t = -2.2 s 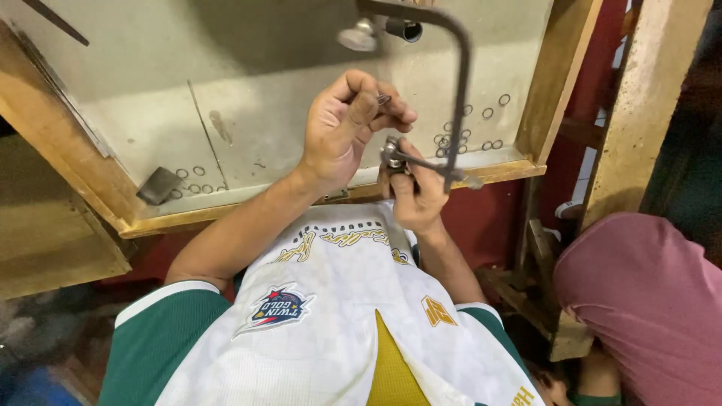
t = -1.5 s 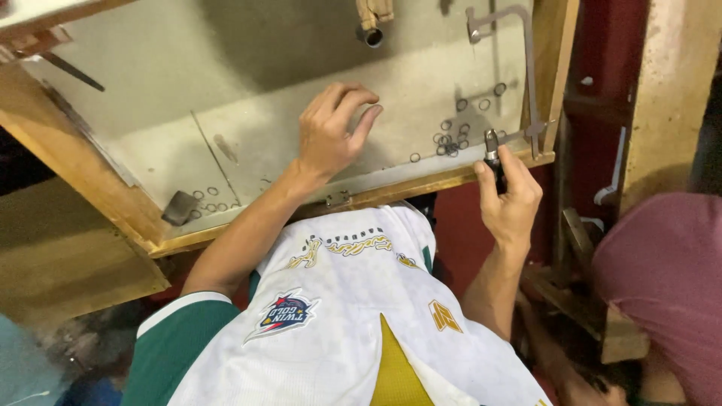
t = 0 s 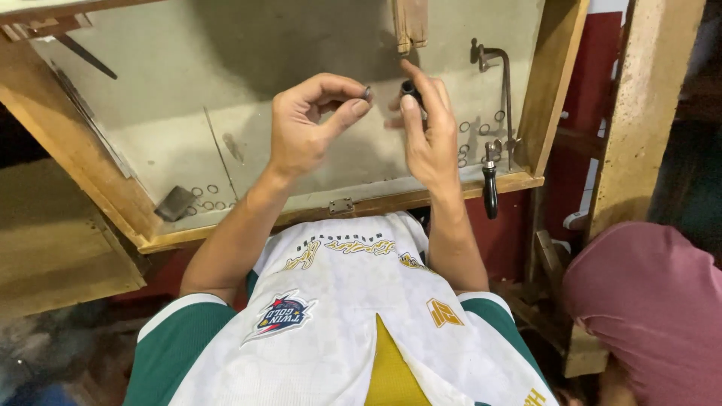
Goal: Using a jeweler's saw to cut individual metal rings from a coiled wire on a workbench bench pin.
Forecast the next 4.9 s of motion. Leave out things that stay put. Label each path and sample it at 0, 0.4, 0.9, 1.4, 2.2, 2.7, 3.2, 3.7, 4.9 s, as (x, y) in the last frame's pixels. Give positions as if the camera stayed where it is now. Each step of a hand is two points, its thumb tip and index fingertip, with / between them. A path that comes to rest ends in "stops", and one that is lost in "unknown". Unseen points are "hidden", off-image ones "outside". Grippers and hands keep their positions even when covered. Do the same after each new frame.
dark wire coil: (411, 92) (426, 150) (416, 156) (414, 161) (412, 168) (411, 171) (409, 173) (408, 171) (398, 158)
small metal ring: (368, 94) (377, 122) hidden hidden hidden hidden hidden hidden hidden
left hand: (366, 106)/(363, 93) (374, 136)/(372, 127) (378, 164)/(381, 151) (378, 165)/(378, 157) (377, 171)/(380, 165) (373, 172)/(380, 167) (371, 177)/(378, 171) (368, 173)/(372, 171) (363, 166)/(361, 163)
right hand: (409, 95)/(404, 63) (396, 152)/(419, 127) (393, 168)/(415, 142) (391, 168)/(410, 145) (389, 172)/(406, 152) (392, 175)/(405, 157) (388, 177)/(402, 155) (385, 176)/(398, 153) (537, 15)/(563, 29)

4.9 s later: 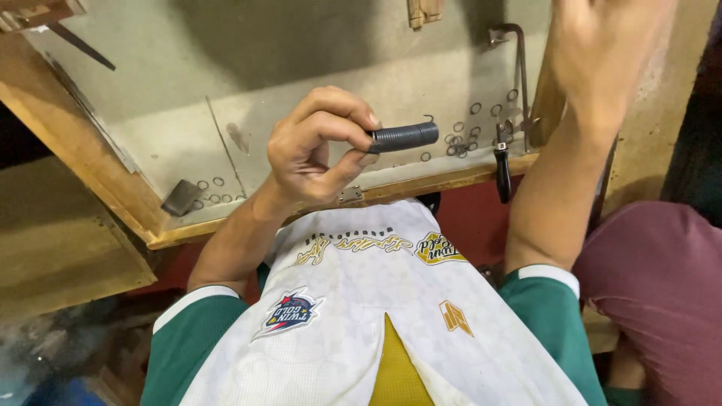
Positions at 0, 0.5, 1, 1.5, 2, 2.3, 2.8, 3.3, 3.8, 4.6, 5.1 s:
dark wire coil: (404, 138) (401, 132) (403, 129) (404, 89) (409, 82) (415, 84) (417, 85) (416, 85) (416, 85) (409, 73) (427, 109)
thin needle file: hidden hidden hidden (583, 149) (510, 182) (510, 196) (509, 205) (512, 205) (512, 208) (453, 218) (521, 162)
left hand: (368, 146)/(366, 143) (369, 149)/(366, 145) (370, 145)/(367, 143) (371, 107)/(367, 97) (377, 103)/(375, 93) (382, 104)/(381, 96) (385, 108)/(383, 99) (386, 110)/(384, 99) (384, 109)/(383, 99) (376, 102)/(377, 94) (392, 116)/(389, 106)

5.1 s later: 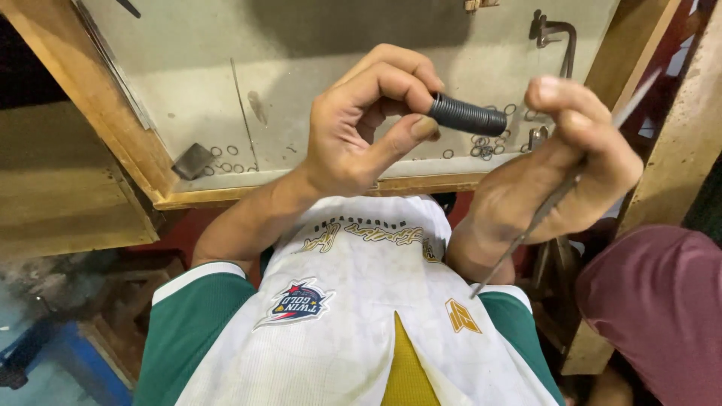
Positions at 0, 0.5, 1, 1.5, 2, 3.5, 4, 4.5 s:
dark wire coil: (468, 116) (428, 145) (422, 158) (419, 158) (432, 123) (463, 81) (458, 54) (455, 54)
thin needle file: (564, 189) (477, 195) (460, 208) (457, 207) (470, 179) (522, 139) hidden hidden
left hand: (430, 119)/(427, 107) (410, 133)/(417, 129) (405, 145)/(414, 134) (404, 143)/(413, 133) (428, 119)/(435, 106) (468, 58)/(456, 64) (436, 72)/(464, 45) (438, 71)/(463, 45)
right hand: (566, 146)/(563, 127) (420, 153)/(455, 144) (406, 161)/(440, 159) (406, 160)/(439, 155) (427, 134)/(456, 129) (475, 84)/(491, 78) unknown

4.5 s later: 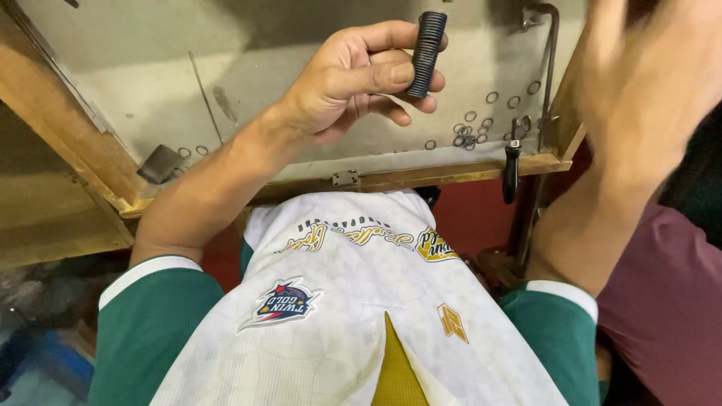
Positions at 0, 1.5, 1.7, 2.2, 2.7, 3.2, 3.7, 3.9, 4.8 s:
jeweler's saw: (547, 88) outside outside outside outside outside outside (557, 64) (508, 51)
dark wire coil: (425, 54) outside outside (417, 3) (417, 8) outside outside outside outside
left hand: (407, 75)/(434, 43) (423, 2)/outside (422, 22)/outside (422, 21)/(413, 14) (418, 17)/(420, 21) (417, 12)/(413, 7) (423, 14)/outside (421, 15)/outside (421, 13)/outside
right hand: (573, 21)/(604, 53) (441, 20)/(456, 26) (445, 17)/(459, 21) (442, 15)/(457, 19) (441, 15)/(457, 16) (442, 12)/(456, 15) (463, 30)/(470, 12) (462, 96)/(487, 48) (440, 84)/(454, 48)

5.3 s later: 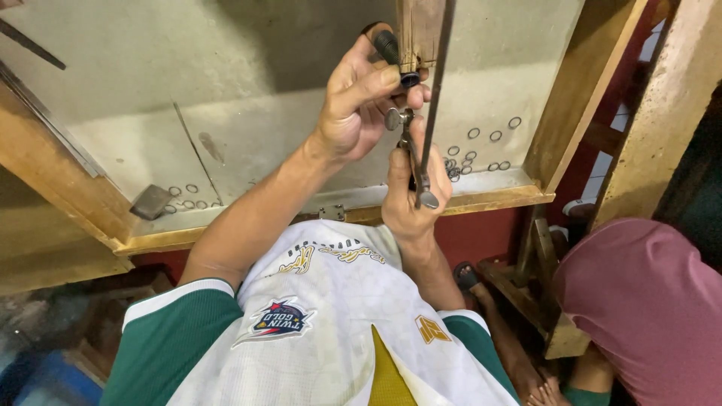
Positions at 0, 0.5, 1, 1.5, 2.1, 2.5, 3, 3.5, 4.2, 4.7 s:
left hand: (396, 75)/(395, 42) (395, 73)/(394, 43) (396, 73)/(395, 42) (396, 74)/(395, 40) (394, 73)/(392, 38) (394, 75)/(391, 40) (393, 73)/(392, 28) (393, 70)/(394, 27) stops
right hand: (401, 156)/(422, 125) (401, 157)/(421, 125) (403, 151)/(419, 124) (403, 156)/(422, 126) (401, 152)/(419, 125) (398, 154)/(417, 127) (398, 167)/(413, 142) (396, 171)/(413, 145) stops

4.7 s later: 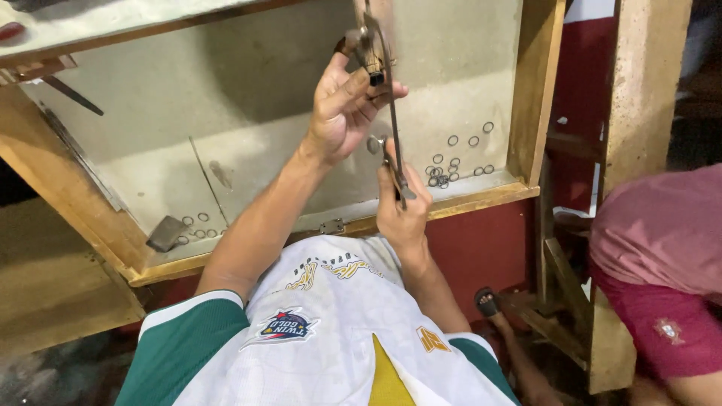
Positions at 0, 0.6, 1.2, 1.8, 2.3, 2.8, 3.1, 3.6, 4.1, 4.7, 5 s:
jeweler's saw: (395, 124) (390, 109) (392, 118) (391, 120) (394, 130) (390, 136) (411, 149) (430, 170) (425, 171) (408, 179) (418, 168)
dark wire coil: (367, 59) (363, 63) (365, 63) (364, 59) (366, 62) (368, 69) (367, 80) stops
small metal ring: hidden hidden hidden hidden hidden hidden hidden (366, 163) (361, 178) (363, 179) (364, 161)
left hand: (363, 76)/(362, 46) (361, 77)/(362, 47) (362, 76)/(362, 57) (362, 74)/(362, 55) (362, 77)/(364, 53) (363, 85)/(369, 55) (358, 144)/(344, 89) (364, 173)/(363, 157) (350, 183)/(348, 177) (357, 188)/(351, 180) (363, 172)/(355, 162)
right hand: (379, 168)/(388, 141) (374, 145)/(382, 116) (376, 155)/(383, 128) (377, 156)/(382, 134) (379, 161)/(387, 133) (381, 177)/(390, 149) (386, 200)/(395, 171) (381, 204)/(380, 168) (380, 213)/(379, 181) (381, 204)/(375, 187) (382, 206)/(378, 175)

